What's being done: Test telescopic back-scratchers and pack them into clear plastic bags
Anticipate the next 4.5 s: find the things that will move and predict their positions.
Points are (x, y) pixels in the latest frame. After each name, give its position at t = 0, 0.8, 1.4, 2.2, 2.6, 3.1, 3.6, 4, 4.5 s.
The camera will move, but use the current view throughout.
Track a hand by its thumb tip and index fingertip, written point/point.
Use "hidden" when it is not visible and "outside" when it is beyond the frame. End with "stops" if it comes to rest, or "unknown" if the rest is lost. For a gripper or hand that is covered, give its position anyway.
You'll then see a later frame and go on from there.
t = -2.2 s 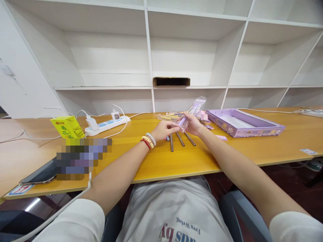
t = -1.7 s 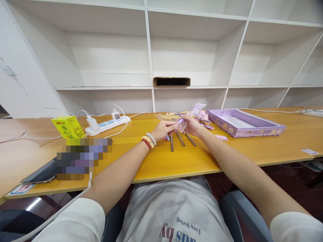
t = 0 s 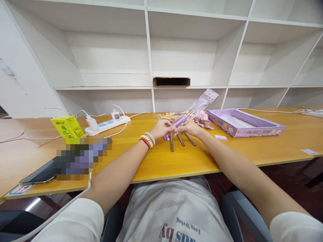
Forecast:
purple back-scratcher in clear plastic bag: (193, 110) (149, 105) (155, 105) (169, 115) (169, 122) (175, 124) (181, 119) (178, 110) (178, 112)
left hand: (178, 129)/(172, 128) (173, 123)/(172, 125) (175, 123)/(173, 129) (166, 122)/(165, 127) (163, 124)/(160, 129) (165, 125)/(163, 131) (162, 117)/(161, 121) (158, 119)/(158, 123) (159, 123)/(160, 126)
right hand: (176, 130)/(175, 122) (177, 121)/(179, 118) (169, 132)/(171, 128) (168, 132)/(166, 127) (168, 129)/(165, 128) (169, 129)/(169, 132) (174, 124)/(172, 125) (169, 111)/(168, 113) (167, 117)/(169, 117)

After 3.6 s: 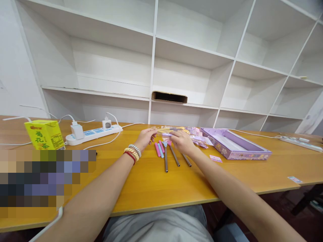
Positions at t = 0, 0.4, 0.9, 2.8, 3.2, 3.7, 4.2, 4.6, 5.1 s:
purple back-scratcher in clear plastic bag: (179, 137) (173, 127) (173, 128) (177, 131) stops
pink-claw telescopic back-scratcher: (185, 157) (185, 157) (185, 157) (185, 157) (187, 160) (186, 152) (185, 146) (187, 149) (177, 147)
left hand: (159, 132)/(157, 137) (154, 134)/(153, 138) (155, 138)/(155, 142) (163, 149)/(160, 151) (161, 147)/(160, 148) (162, 148)/(161, 151) (163, 148)/(161, 151) (162, 146)/(160, 144) (165, 145)/(165, 138)
right hand: (170, 141)/(168, 142) (166, 127)/(164, 128) (162, 132)/(164, 131) (178, 153)/(184, 155) (179, 151)/(183, 153) (181, 143)/(183, 148) (184, 139)/(185, 143) (178, 142)/(182, 147) (173, 150)/(176, 151)

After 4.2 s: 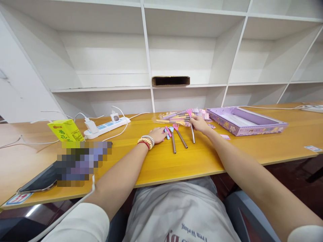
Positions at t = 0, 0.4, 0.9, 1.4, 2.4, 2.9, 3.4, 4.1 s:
pink-claw telescopic back-scratcher: (192, 128) (193, 130) (183, 129) (182, 128) (184, 125) (193, 121) (191, 117) (185, 119)
left hand: (170, 131)/(168, 135) (169, 129)/(167, 129) (171, 129)/(170, 122) (170, 126)/(170, 123) (165, 132)/(160, 137) (163, 129)/(159, 131) (172, 128)/(171, 132) (172, 128)/(174, 127)
right hand: (189, 121)/(191, 125) (184, 124)/(188, 128) (179, 132)/(182, 133) (178, 129)/(184, 133) (181, 124)/(186, 130) (192, 110)/(191, 118) (193, 112)/(194, 115) (188, 114)/(188, 117)

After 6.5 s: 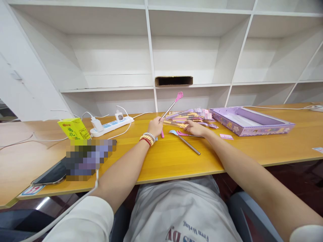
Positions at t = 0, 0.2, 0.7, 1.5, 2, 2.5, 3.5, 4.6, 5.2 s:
blue-claw telescopic back-scratcher: (186, 142) (186, 142) (186, 142) (195, 140) (194, 146) (195, 145) (195, 129) (193, 134) (188, 136)
right hand: (188, 131)/(183, 124) (189, 129)/(184, 123) (180, 134)/(183, 136) (190, 137)/(196, 139) (190, 143)/(197, 145) (190, 143)/(197, 144) (196, 131)/(192, 132) (193, 137)/(191, 136) (186, 137)/(187, 138)

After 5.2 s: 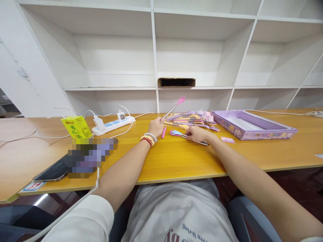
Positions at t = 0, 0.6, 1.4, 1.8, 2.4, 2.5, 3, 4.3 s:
pink-claw telescopic back-scratcher: (173, 108) (184, 115) (183, 119) (183, 118) (183, 119) (183, 121) (180, 125) (183, 128)
left hand: (163, 119)/(164, 123) (169, 122)/(169, 123) (161, 123)/(164, 122) (163, 121)/(164, 124) (165, 124)/(166, 120) (164, 125)/(165, 124) (173, 128)/(168, 127) (174, 127)/(173, 130)
right hand: (187, 138)/(188, 140) (194, 113)/(196, 111) (195, 118)/(195, 121) (197, 115)/(199, 119) (194, 118)/(196, 120) (194, 120)/(194, 121) (185, 126)/(186, 128) (184, 129)/(184, 132)

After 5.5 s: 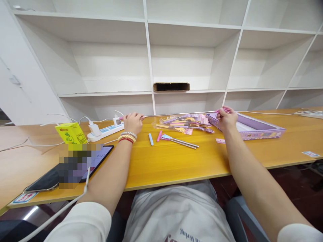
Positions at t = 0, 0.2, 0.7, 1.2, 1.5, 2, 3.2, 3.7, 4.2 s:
pink-claw telescopic back-scratcher: (177, 114) (181, 115) (178, 119) (178, 120) (178, 120) (178, 120) (182, 123) (173, 123) (171, 127)
pink handle grip: (122, 119) (117, 120) (121, 123) (120, 124) (120, 124) (122, 124) (121, 129) (124, 128) (141, 131)
left hand: (142, 118)/(145, 118) (137, 119)/(139, 118) (136, 123)/(138, 122) (135, 123)/(137, 122) (135, 123)/(137, 121) (137, 123)/(140, 123) (144, 127)/(141, 127) (147, 127)/(145, 127) (163, 129)/(162, 127)
right hand: (217, 109)/(222, 108) (234, 109)/(238, 111) (233, 112)/(232, 113) (237, 113)/(229, 114) (234, 113)/(228, 113) (230, 113)/(228, 115) unknown

